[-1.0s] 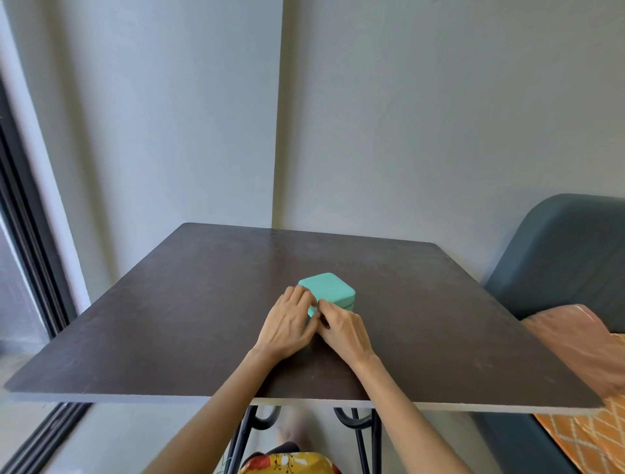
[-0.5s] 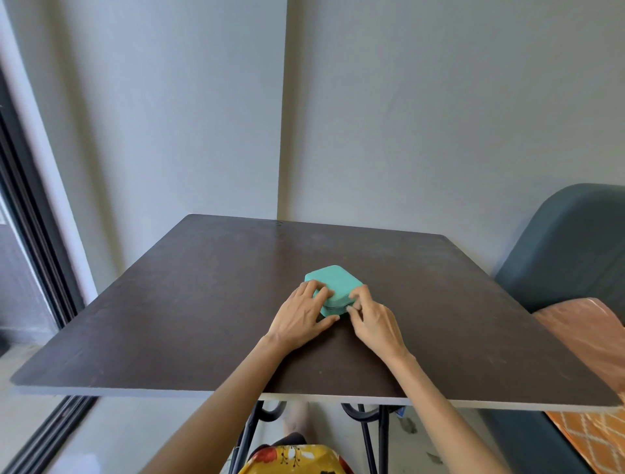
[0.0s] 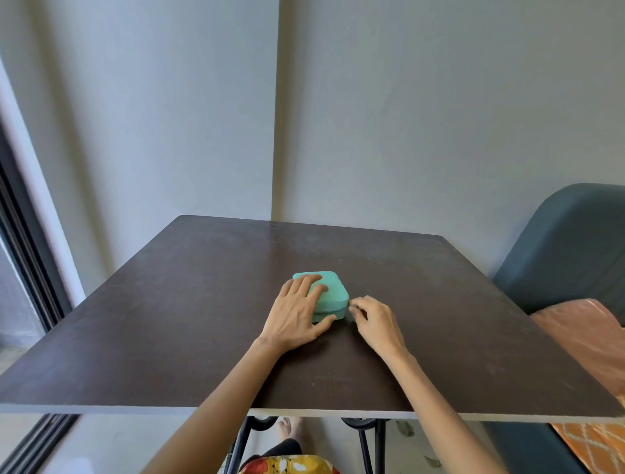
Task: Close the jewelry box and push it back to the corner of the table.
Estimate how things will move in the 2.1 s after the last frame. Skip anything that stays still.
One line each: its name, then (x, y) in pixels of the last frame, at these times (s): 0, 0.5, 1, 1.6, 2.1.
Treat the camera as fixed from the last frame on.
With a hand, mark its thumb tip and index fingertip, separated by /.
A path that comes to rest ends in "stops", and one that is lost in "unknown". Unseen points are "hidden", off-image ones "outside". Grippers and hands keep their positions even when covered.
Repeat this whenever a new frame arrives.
teal jewelry box: (321, 294) (314, 294) (315, 294) (312, 294) (291, 262)
left hand: (329, 313)/(321, 292) (325, 307)/(330, 293) (324, 306)/(330, 292) (314, 292)/(293, 266) (285, 276)/(269, 247)
right hand: (352, 307)/(348, 309) (344, 287)/(337, 287) (335, 282)/(323, 280) (345, 283)/(340, 285) (304, 257)/(304, 255)

